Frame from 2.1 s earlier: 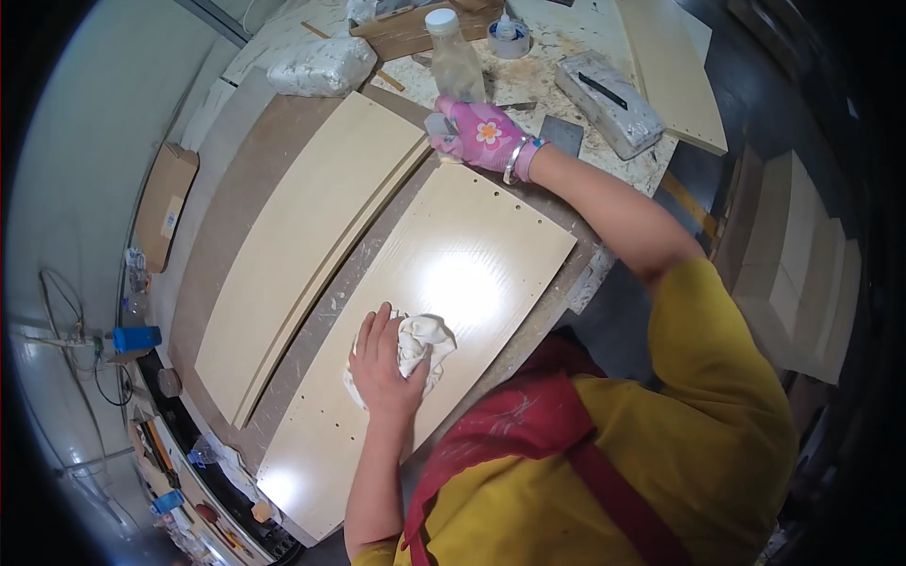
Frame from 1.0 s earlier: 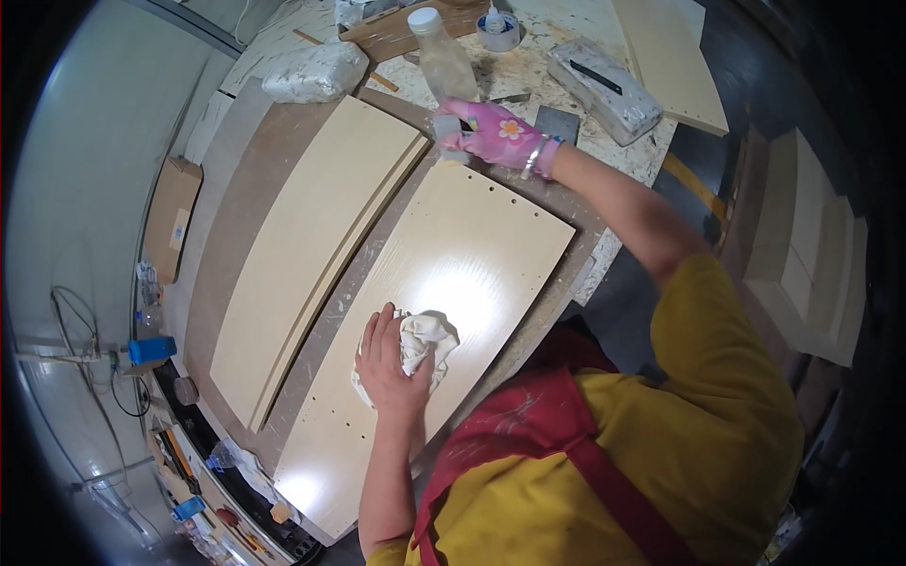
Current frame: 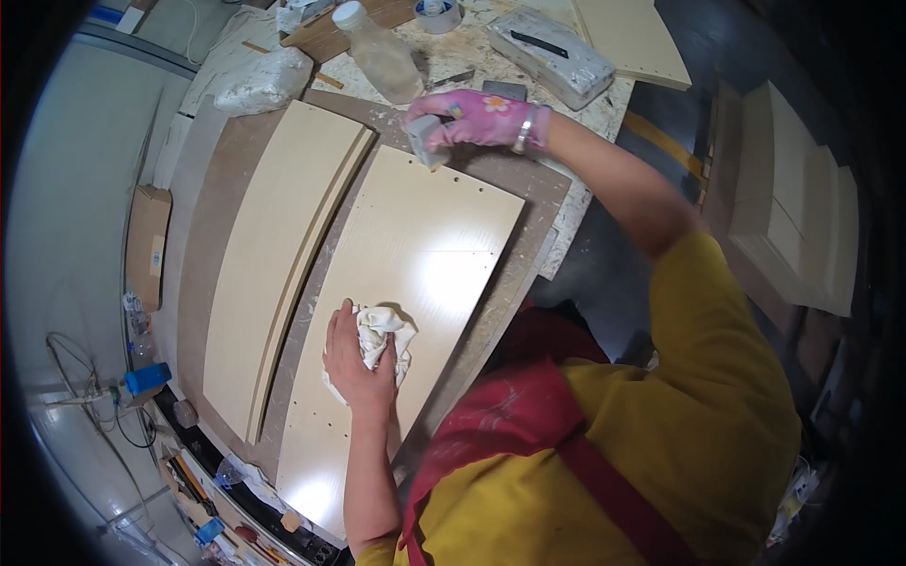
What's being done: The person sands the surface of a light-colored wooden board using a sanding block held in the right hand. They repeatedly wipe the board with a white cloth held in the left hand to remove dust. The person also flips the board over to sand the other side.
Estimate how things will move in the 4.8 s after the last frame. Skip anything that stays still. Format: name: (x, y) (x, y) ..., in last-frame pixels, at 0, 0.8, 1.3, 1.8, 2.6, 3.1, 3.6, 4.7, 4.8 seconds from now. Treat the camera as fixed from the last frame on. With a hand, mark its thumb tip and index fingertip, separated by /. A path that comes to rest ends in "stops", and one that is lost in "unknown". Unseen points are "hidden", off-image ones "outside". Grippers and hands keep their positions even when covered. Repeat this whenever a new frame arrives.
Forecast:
gray sanding block: (428, 140) (530, 250) (495, 299) (423, 425) (323, 451) (281, 518) stops
white cloth: (379, 340) (376, 334) (375, 333) (346, 335) outside (299, 556) (307, 549) stops
left hand: (387, 336)/(354, 309) (381, 332)/(350, 307) (380, 329)/(352, 309) (342, 332)/(313, 305) outside (298, 531)/(295, 530) (288, 538)/(292, 536) stops
right hand: (422, 147)/(404, 128) (517, 265)/(531, 226) (487, 314)/(496, 276) (422, 436)/(414, 410) (304, 447)/(294, 427) (274, 517)/(277, 512) stops

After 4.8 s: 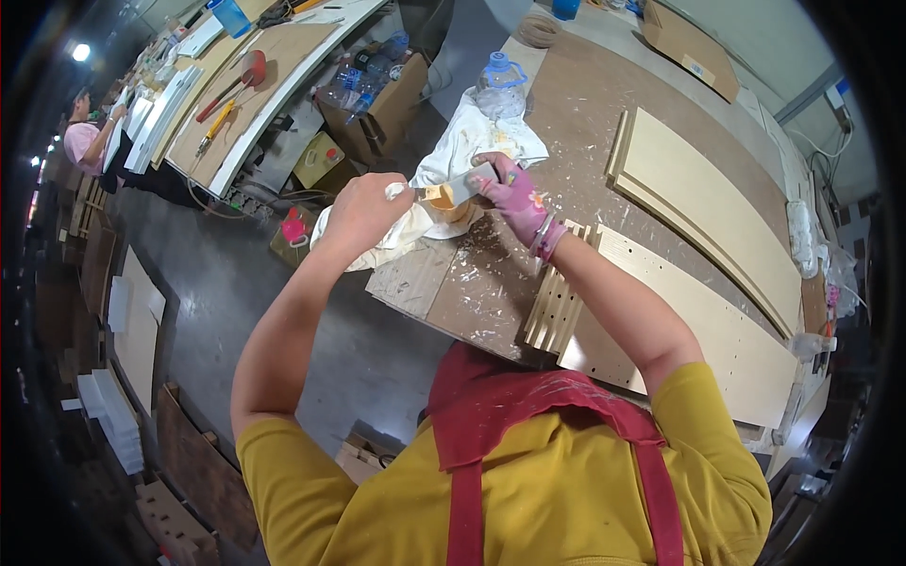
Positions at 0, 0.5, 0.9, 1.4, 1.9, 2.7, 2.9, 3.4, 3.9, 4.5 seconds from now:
gray sanding block: (473, 183) (466, 181) (481, 168) (445, 166) (690, 275) (774, 435) (768, 434) (760, 430) (764, 432) (737, 428)
white cloth: (379, 238) (383, 237) (380, 238) (380, 226) (563, 269) (735, 320) (735, 320) (736, 321) (739, 325) (711, 270)
left hand: (409, 194)/(400, 199) (414, 198)/(405, 201) (413, 195)/(405, 198) (413, 189)/(403, 191) (456, 139)/(451, 137) (732, 329)/(741, 319) (732, 329)/(741, 319) (735, 327)/(743, 316) (740, 330)/(747, 321) (711, 294)/(719, 279)
right hand: (472, 177)/(472, 167) (464, 176)/(469, 158) (493, 157)/(483, 162) (467, 146)/(470, 142) (715, 273)/(696, 241) (776, 433)/(780, 435) (766, 432)/(773, 433) (756, 429)/(765, 425) (760, 429)/(768, 429) (735, 425)/(741, 423)

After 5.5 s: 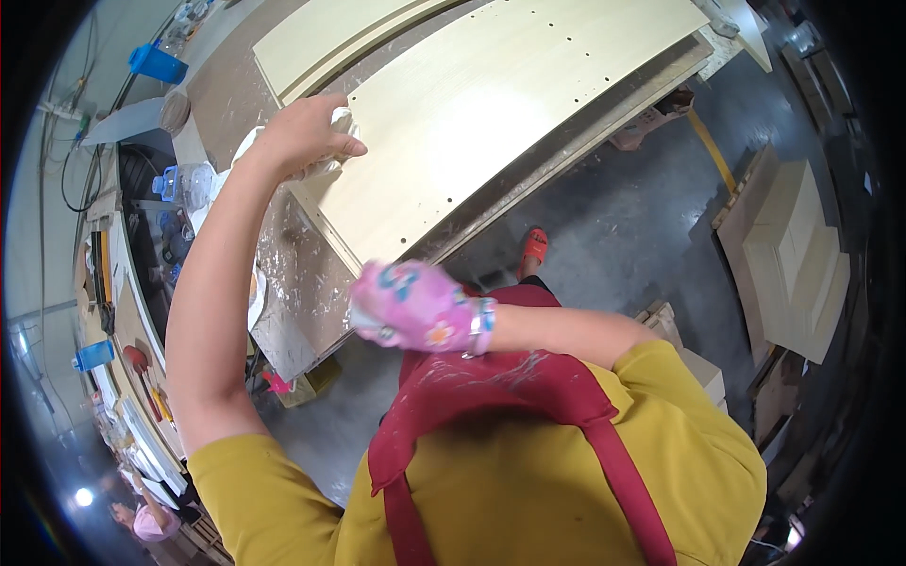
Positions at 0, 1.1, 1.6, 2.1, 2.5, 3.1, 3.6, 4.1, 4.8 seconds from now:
gray sanding block: (367, 313) (333, 309) (345, 300) (257, 184) (360, 58) (365, 55) (278, 129) (377, 38) outside
white cloth: (309, 144) (443, 243) (440, 225) (435, 222) (367, 239) (308, 253) (372, 178) (381, 166) (454, 82)
left hand: (355, 150)/(340, 109) (490, 168)/(477, 162) (493, 164)/(487, 160) (480, 158)/(457, 137) (379, 244)/(340, 225) (331, 242)/(309, 227) (406, 163)/(393, 134) (401, 165)/(387, 139) (463, 88)/(452, 61)
right hand: (372, 340)/(357, 309) (351, 304)/(324, 323) (354, 286)/(330, 323) (268, 176)/(243, 200) (353, 56)/(339, 46) (348, 52)/(347, 46) (278, 144)/(270, 123) (372, 50)/(371, 31) outside

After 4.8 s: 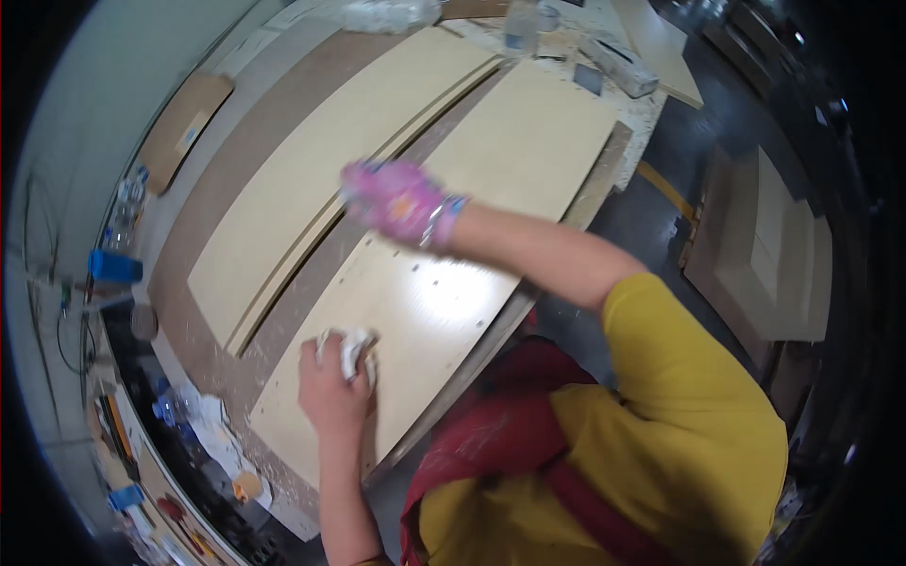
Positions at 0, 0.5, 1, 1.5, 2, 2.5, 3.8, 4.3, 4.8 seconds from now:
gray sanding block: (350, 198) (487, 59) (512, 42) (525, 43) (527, 45) (533, 47) (570, 141) (570, 130) (566, 150)
white cloth: (350, 355) (391, 276) (384, 278) (395, 258) (476, 185) (474, 190) (533, 80) (482, 70) (512, 81)
left hand: (359, 356)/(342, 335) (398, 279)/(384, 258) (389, 284)/(376, 261) (405, 266)/(392, 240) (479, 193)/(475, 169) (474, 194)/(472, 169) (543, 77)/(525, 64) (502, 67)/(482, 63) (538, 89)/(534, 76)
right hand: (361, 204)/(362, 188) (487, 53)/(492, 70) (511, 47)/(510, 38) (521, 47)/(524, 37) (524, 49)/(528, 39) (528, 47)/(527, 37) (572, 142)/(554, 129) (568, 124)/(555, 115) (565, 145)/(548, 134)

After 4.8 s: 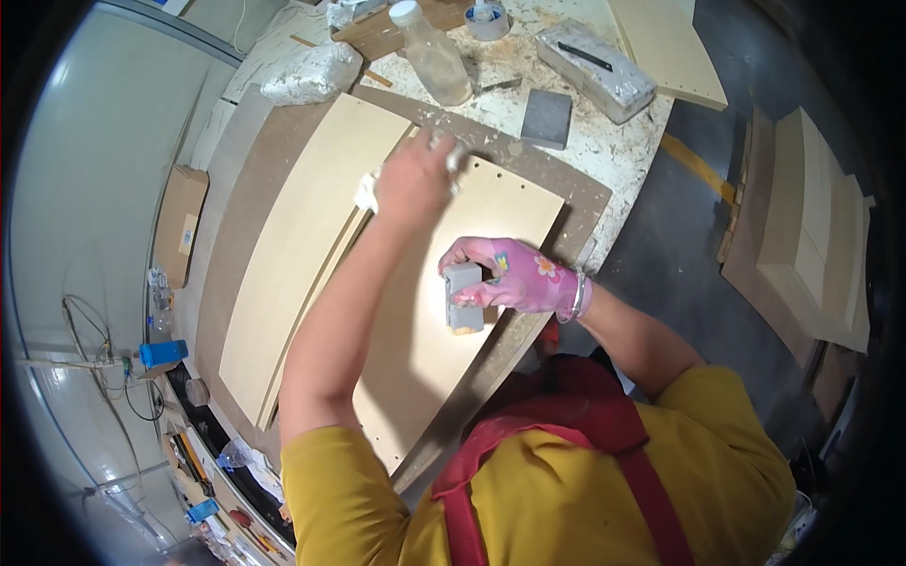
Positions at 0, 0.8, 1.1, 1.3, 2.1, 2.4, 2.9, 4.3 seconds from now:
gray sanding block: (464, 297) (478, 259) (496, 240) (502, 223) (519, 155) (530, 131) (470, 231) (492, 174)
white cloth: (418, 173) (380, 225) (309, 361) (294, 401) (289, 466) (299, 517) (384, 424) (319, 425)
curved wooden board with drilled holes: (418, 311) (418, 311) (418, 311) (418, 311) (418, 311) (381, 392) (400, 358) (413, 335)
left hand: (455, 169)/(446, 154) (422, 229)/(401, 205) (325, 354)/(307, 342) (295, 400)/(285, 391) (279, 470)/(270, 465) (302, 522)/(294, 518) (420, 436)/(408, 418) (335, 425)/(298, 400)
right hand: (457, 299)/(446, 272) (478, 246)/(463, 227) (499, 221)/(483, 199) (506, 201)/(488, 181) (529, 144)/(517, 123) (546, 124)/(529, 112) (481, 207)/(461, 196) (510, 147)/(486, 138)

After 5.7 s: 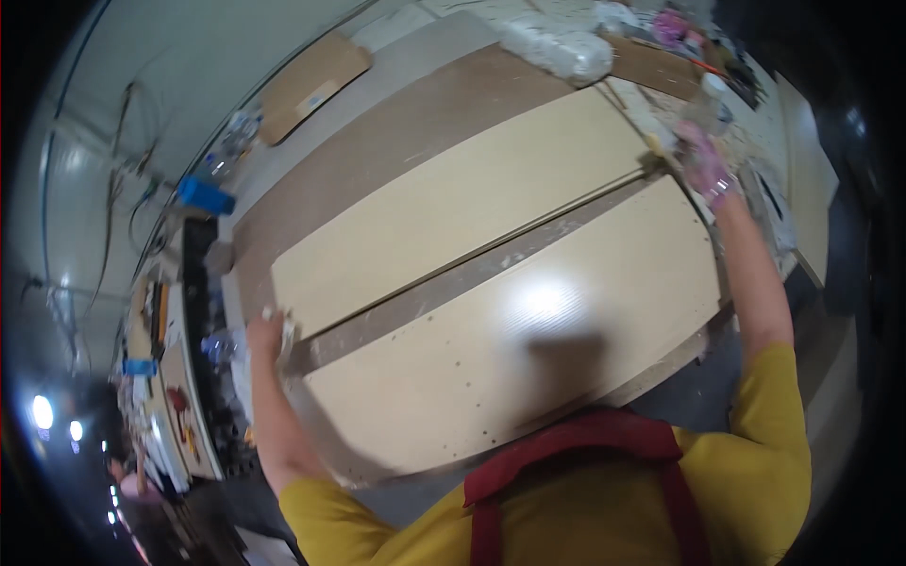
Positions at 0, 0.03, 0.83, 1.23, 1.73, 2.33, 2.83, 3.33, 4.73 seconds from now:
gray sanding block: (661, 143) (663, 145) (639, 132) (649, 133) (648, 124) (740, 320) (762, 302) (714, 275) (721, 209)
white cloth: (283, 333) (286, 339) (291, 352) (279, 356) hidden hidden (280, 486) (406, 371) (596, 256)
plain curved wooden board: (460, 202) (460, 202) (463, 202) (466, 202) (476, 198) (523, 323) (520, 331) (523, 321) (523, 321)
left hand: (291, 295)/(277, 296) (294, 307)/(281, 308) (283, 319)/(291, 327) (285, 317)/(293, 320) (355, 290)/(353, 288) (350, 350)/(346, 347) (267, 458)/(267, 456) (453, 364)/(445, 333) (617, 254)/(613, 219)
right hand: (678, 128)/(668, 124) (674, 126)/(665, 123) (648, 117)/(640, 116) (659, 115)/(647, 116) (660, 107)/(650, 106) (753, 314)/(737, 298) (775, 290)/(750, 266) (740, 270)/(720, 249) (725, 206)/(706, 184)

